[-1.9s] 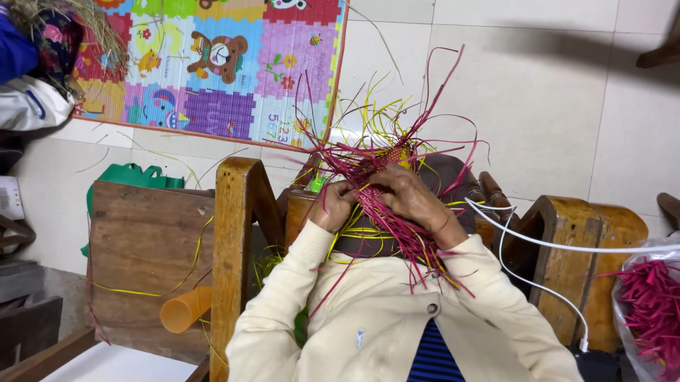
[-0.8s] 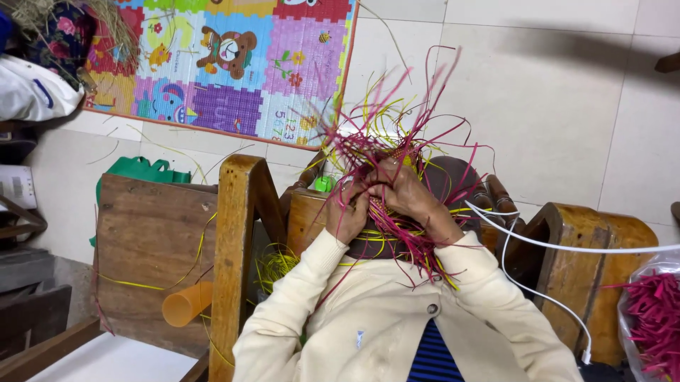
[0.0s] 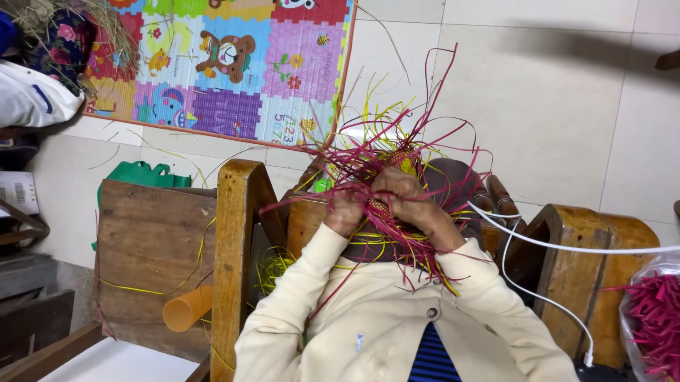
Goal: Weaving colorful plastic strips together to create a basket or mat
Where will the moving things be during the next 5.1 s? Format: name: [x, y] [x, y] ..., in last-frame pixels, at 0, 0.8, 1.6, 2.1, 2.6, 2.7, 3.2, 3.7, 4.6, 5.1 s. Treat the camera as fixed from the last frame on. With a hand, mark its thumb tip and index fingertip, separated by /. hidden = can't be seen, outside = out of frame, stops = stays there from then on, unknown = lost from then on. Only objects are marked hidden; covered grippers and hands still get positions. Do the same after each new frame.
left hand: [368, 188]/[369, 187] [374, 185]/[378, 189] [373, 185]/[373, 186] [374, 181]/[376, 177] [377, 198]/[379, 189] [372, 184]/[379, 180] [379, 184]/[379, 187] [364, 181]/[368, 178] [383, 189]/[370, 184] [385, 189]/[374, 184]
right hand: [372, 192]/[372, 196] [380, 180]/[378, 182] [375, 192]/[369, 187] [384, 180]/[381, 175] [378, 169]/[376, 170] [372, 170]/[369, 171] [381, 197]/[378, 201] [382, 220]/[375, 226] [405, 247]/[398, 242] [390, 187]/[381, 178]

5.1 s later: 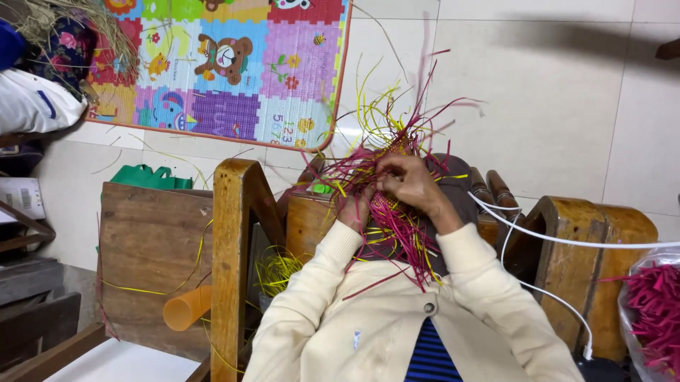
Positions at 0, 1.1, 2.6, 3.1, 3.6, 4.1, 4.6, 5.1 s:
left hand: [380, 185]/[370, 180] [386, 171]/[367, 172] [362, 192]/[364, 197] [363, 188]/[366, 181] [365, 191]/[365, 188] [367, 185]/[366, 185] [369, 183]/[371, 184] [371, 178]/[373, 182]
right hand: [384, 182]/[375, 173] [327, 267]/[318, 267] [361, 181]/[359, 183] [372, 181]/[370, 177] [366, 190]/[366, 192] [371, 180]/[376, 169] [377, 184]/[371, 180] [375, 174]/[375, 178]

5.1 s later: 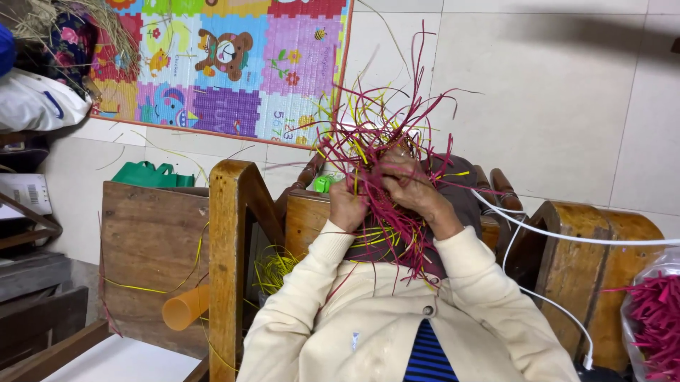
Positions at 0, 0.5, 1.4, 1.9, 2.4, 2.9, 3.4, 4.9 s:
left hand: [371, 180]/[373, 184] [374, 183]/[372, 186] [360, 170]/[369, 164] [380, 173]/[380, 172] [368, 176]/[371, 182] [371, 177]/[372, 180] [382, 170]/[378, 162] [373, 177]/[377, 176]
right hand: [374, 177]/[374, 180] [372, 170]/[375, 175] [379, 179]/[384, 186] [374, 169]/[375, 173] [378, 185]/[374, 189] [384, 200]/[379, 204] [389, 163]/[392, 167] [384, 167]/[384, 168]

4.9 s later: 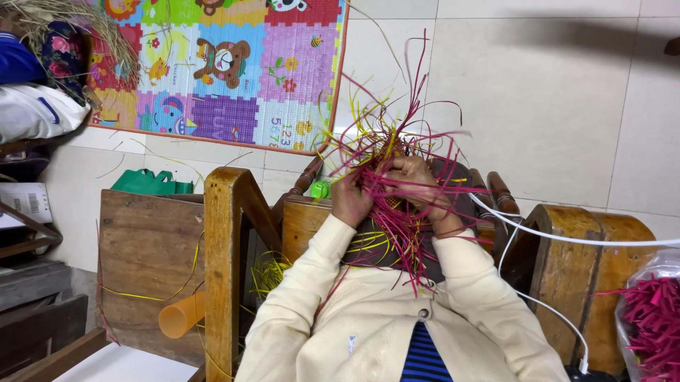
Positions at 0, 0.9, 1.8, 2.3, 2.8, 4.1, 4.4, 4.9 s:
left hand: [369, 180]/[373, 179] [355, 190]/[355, 187] [355, 193]/[359, 193] [356, 189]/[361, 185] [359, 183]/[360, 180] [364, 181]/[369, 180] [369, 182]/[372, 181] [370, 175]/[373, 172]
right hand: [379, 170]/[379, 172] [360, 180]/[355, 169] [386, 180]/[373, 177] [359, 188]/[367, 188] [366, 186]/[367, 178] [372, 174]/[371, 173] [373, 181]/[373, 179] [380, 179]/[381, 184]

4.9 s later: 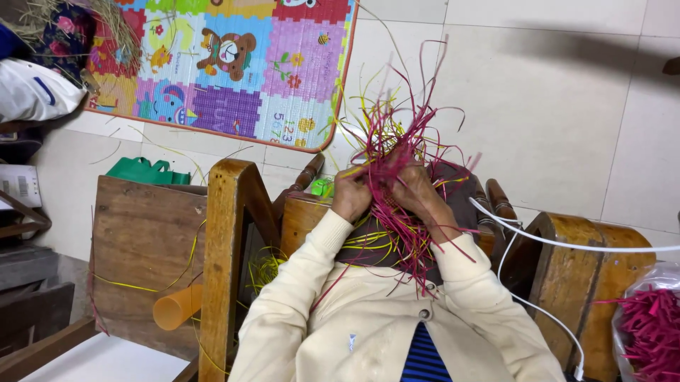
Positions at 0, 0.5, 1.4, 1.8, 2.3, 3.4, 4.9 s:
left hand: [375, 177]/[378, 173] [376, 177]/[378, 177] [377, 180]/[379, 179] [379, 180]/[379, 178] [370, 181]/[366, 180] [358, 195]/[359, 191] [364, 183]/[367, 181]
right hand: [386, 181]/[387, 186] [382, 163]/[378, 161] [389, 171]/[381, 168] [384, 175]/[378, 171] [357, 200]/[354, 196] [361, 190]/[361, 177] [368, 180]/[364, 172]

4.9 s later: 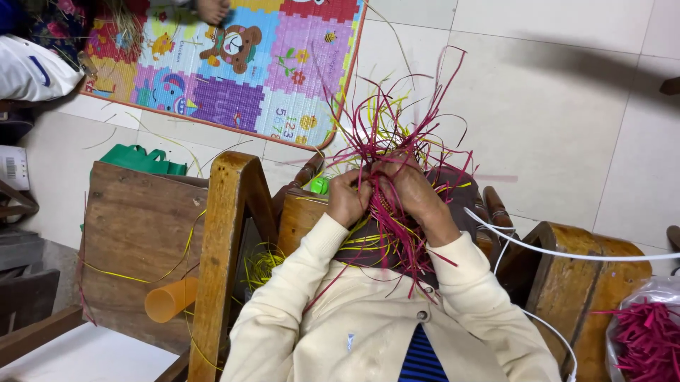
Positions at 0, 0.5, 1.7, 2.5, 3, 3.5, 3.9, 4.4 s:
pink and yellow woven strip basket: [387, 185] [390, 183] [397, 184] [400, 186] [396, 184] [398, 182] [396, 192] [388, 182]
left hand: [368, 182]/[372, 180] [373, 180]/[377, 178] [383, 176]/[384, 173] [386, 176]/[385, 173] [389, 172]/[387, 173] [386, 176]/[387, 173] [394, 173]/[387, 173] [366, 185]/[364, 188]
right hand: [374, 179]/[370, 171] [375, 175]/[380, 180] [381, 169]/[382, 164] [388, 158]/[386, 159] [392, 176]/[386, 176] [394, 179]/[395, 177] [320, 242]/[323, 243] [411, 170]/[406, 170]

